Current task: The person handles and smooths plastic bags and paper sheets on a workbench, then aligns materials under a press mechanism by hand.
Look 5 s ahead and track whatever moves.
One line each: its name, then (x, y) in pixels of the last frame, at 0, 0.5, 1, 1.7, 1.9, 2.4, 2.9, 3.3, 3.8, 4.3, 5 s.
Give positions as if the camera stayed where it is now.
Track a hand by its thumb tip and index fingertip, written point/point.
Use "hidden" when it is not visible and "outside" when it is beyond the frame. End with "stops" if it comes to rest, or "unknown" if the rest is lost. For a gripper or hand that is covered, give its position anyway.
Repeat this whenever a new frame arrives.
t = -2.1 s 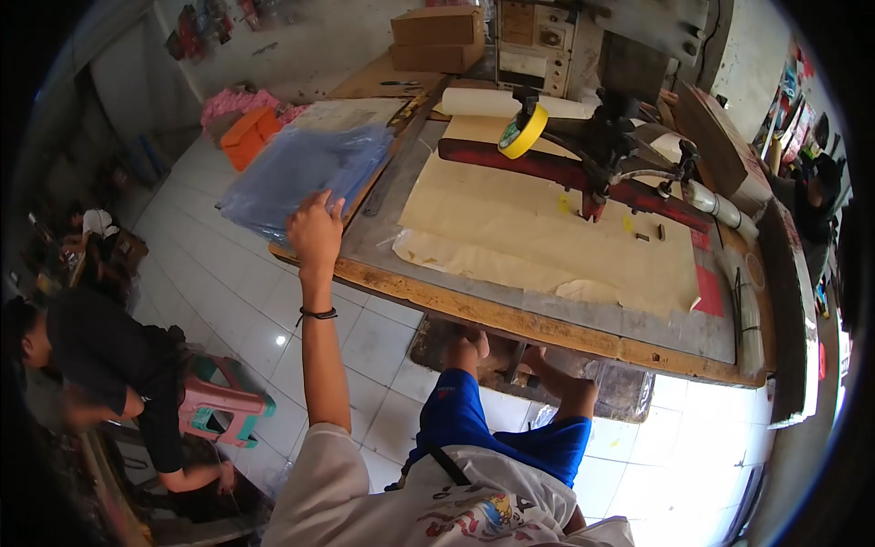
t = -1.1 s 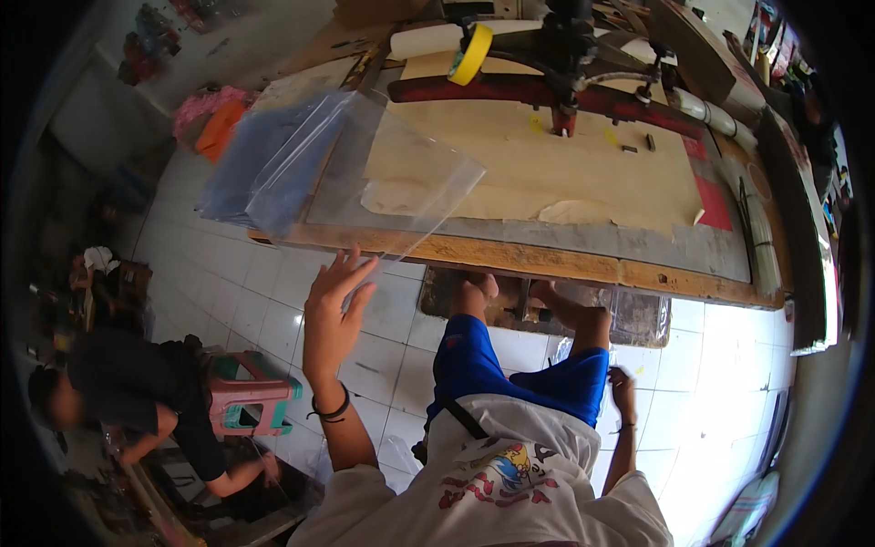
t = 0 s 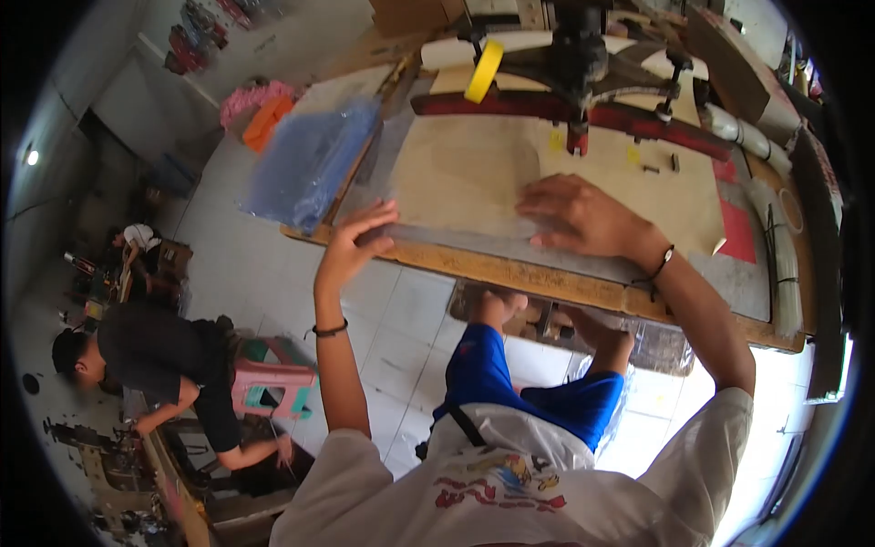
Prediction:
left hand: (393, 243)/(396, 218) (383, 212)/(390, 221) (392, 249)/(393, 228) (375, 226)/(387, 224) (376, 227)/(385, 221) (370, 234)/(376, 222) (369, 249)/(367, 235) (376, 261)/(378, 239) (381, 267)/(378, 239) (378, 264)/(376, 238) (377, 262)/(376, 235)
right hand: (538, 243)/(526, 211) (542, 211)/(542, 205) (544, 197)/(551, 203) (545, 197)/(546, 199) (542, 194)/(543, 196) (555, 200)/(545, 196) (560, 207)/(550, 201) (560, 213)/(551, 206) (560, 217)/(549, 206) (558, 222)/(551, 208) (565, 234)/(560, 207)

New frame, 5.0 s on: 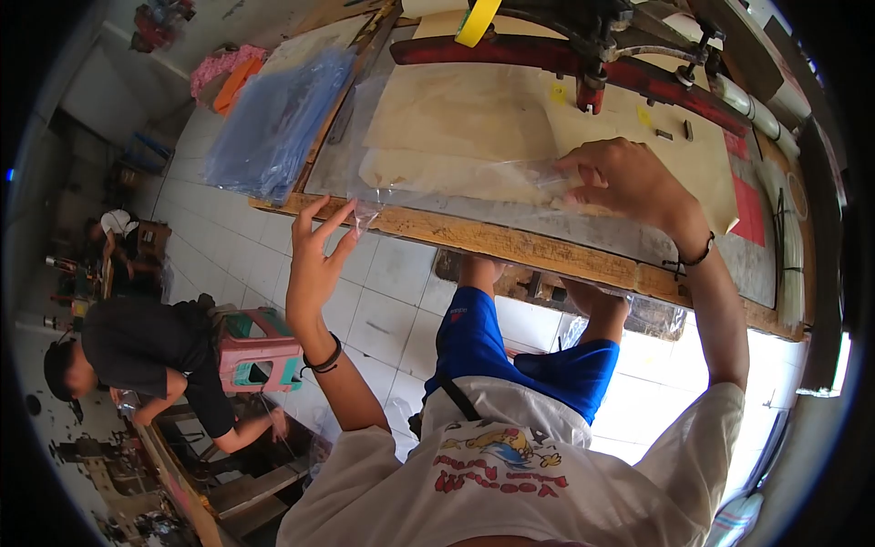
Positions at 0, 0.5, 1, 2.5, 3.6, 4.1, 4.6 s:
left hand: (356, 233)/(354, 202) (356, 232)/(354, 202) (357, 232)/(354, 201) (353, 223)/(355, 192) (352, 221)/(353, 190) (358, 205)/(351, 190) (368, 195)/(352, 188)
right hand: (574, 202)/(567, 170) (573, 211)/(567, 174) (578, 214)/(570, 177) (572, 221)/(570, 177) (571, 222)/(571, 186) (565, 208)/(572, 194) (565, 191)/(568, 187)

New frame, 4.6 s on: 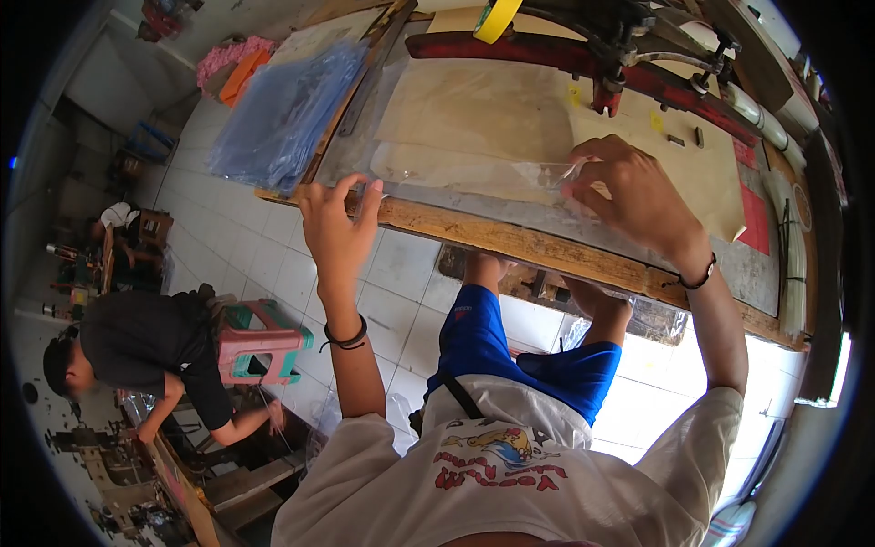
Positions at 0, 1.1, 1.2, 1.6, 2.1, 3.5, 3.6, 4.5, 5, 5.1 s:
left hand: (379, 188)/(363, 180) (374, 197)/(370, 190) (371, 199)/(368, 187) (378, 203)/(372, 177) (445, 190)/(426, 151) (551, 225)/(574, 199) (553, 226)/(574, 199) (549, 230)/(552, 188) (526, 240)/(529, 177) (489, 222)/(490, 157)
right hand: (579, 192)/(582, 188) (566, 196)/(560, 187) (564, 199)/(560, 190) (563, 205)/(562, 192) (563, 211)/(563, 189) (590, 188)/(576, 161) (591, 183)/(577, 161) (567, 210)/(581, 179) (541, 242)/(541, 171) (539, 248)/(541, 171)

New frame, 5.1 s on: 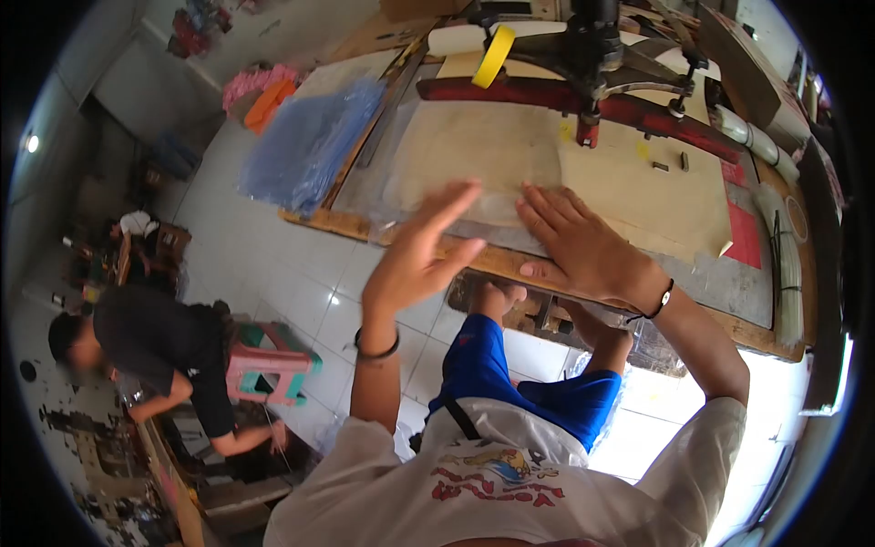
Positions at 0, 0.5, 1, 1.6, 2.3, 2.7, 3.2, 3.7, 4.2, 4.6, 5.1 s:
left hand: (477, 242)/(479, 186) (491, 192)/(485, 155) (424, 162)/(410, 136) (413, 161)/(405, 151) (422, 164)/(416, 153) (420, 164)/(413, 162) (430, 167)/(417, 165) (427, 172)/(414, 164) (432, 174)/(413, 147) (438, 162)/(418, 150) (445, 161)/(420, 138)
right hand: (525, 267)/(528, 200) (525, 266)/(531, 199) (527, 266)/(522, 206) (526, 264)/(519, 206) (529, 262)/(519, 207) (530, 264)/(520, 210) (531, 262)/(522, 212) (531, 261)/(521, 217) (534, 230)/(529, 209) (537, 227)/(528, 205) (531, 229)/(510, 182)

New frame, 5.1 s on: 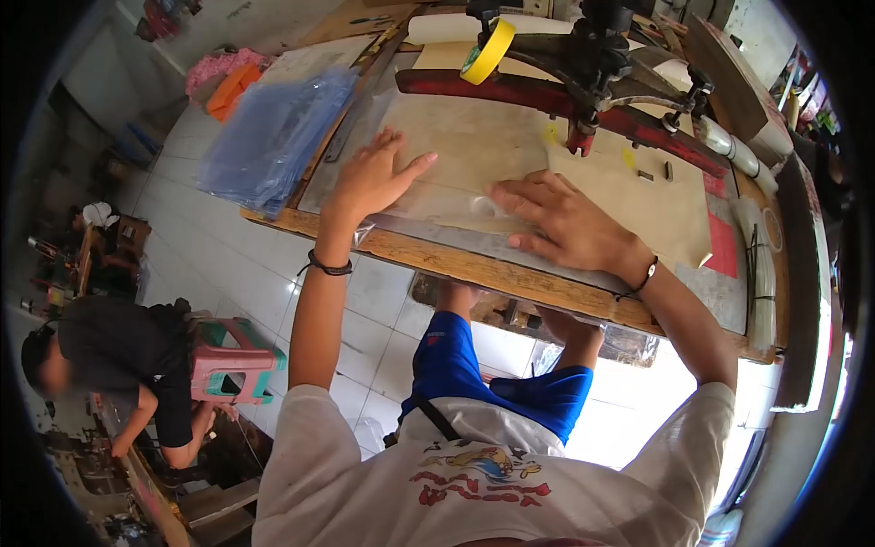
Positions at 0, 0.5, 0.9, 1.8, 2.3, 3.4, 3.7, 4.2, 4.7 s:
clear plastic bag: (448, 164) (457, 169) (458, 166) (457, 174) (460, 173) (423, 199) (355, 317) (284, 227) (392, 231)
left hand: (425, 160)/(397, 133) (419, 161)/(412, 143) (408, 169)/(401, 145) (425, 175)/(420, 151) (493, 232)/(486, 170) (364, 282)/(384, 261) (362, 370)/(322, 399) (382, 520)/(352, 524) (395, 357)/(419, 317)
right hand: (518, 239)/(498, 188) (516, 267)/(500, 210) (518, 274)/(499, 203) (518, 267)/(504, 189) (528, 266)/(525, 177) (529, 302)/(529, 237) (444, 374)/(420, 294) (392, 90)/(392, 11) (495, 193)/(509, 170)

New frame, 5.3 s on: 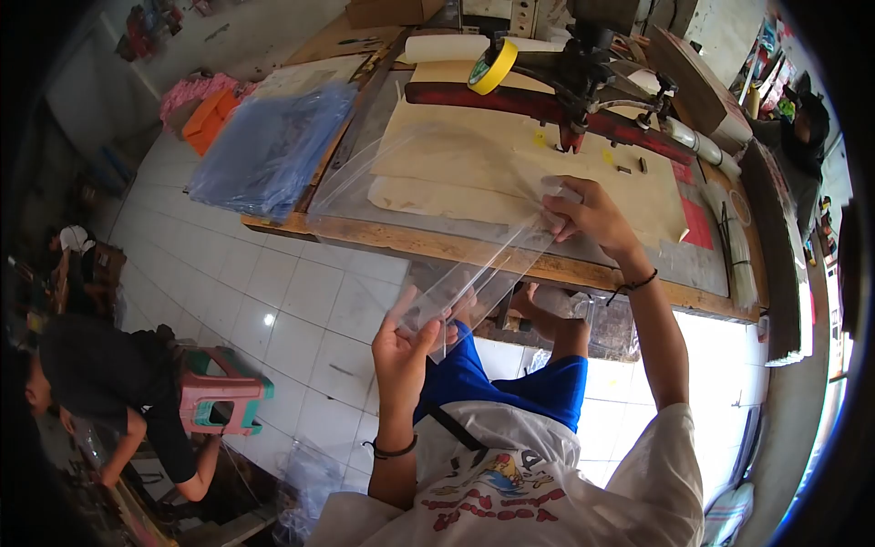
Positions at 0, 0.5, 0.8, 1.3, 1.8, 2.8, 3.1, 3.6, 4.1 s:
clear plastic bag: (435, 219) (474, 181) (483, 174) (492, 162) (519, 156) (528, 147) (537, 151) stops
left hand: (428, 313)/(414, 289) (421, 246)/(422, 238) (418, 218)/(411, 204) (429, 199)/(389, 180) (454, 164)/(429, 142) (455, 146)/(457, 142) (463, 149)/(467, 137) (463, 126)/(465, 121) (471, 128)/(466, 110)
right hand: (544, 200)/(542, 188) (575, 183)/(572, 170) (583, 182)/(579, 165) (589, 170)/(582, 157) (601, 175)/(599, 155) (600, 172)/(597, 156) (609, 173)/(606, 158) (603, 169)/(605, 157) (601, 163)/(605, 163)

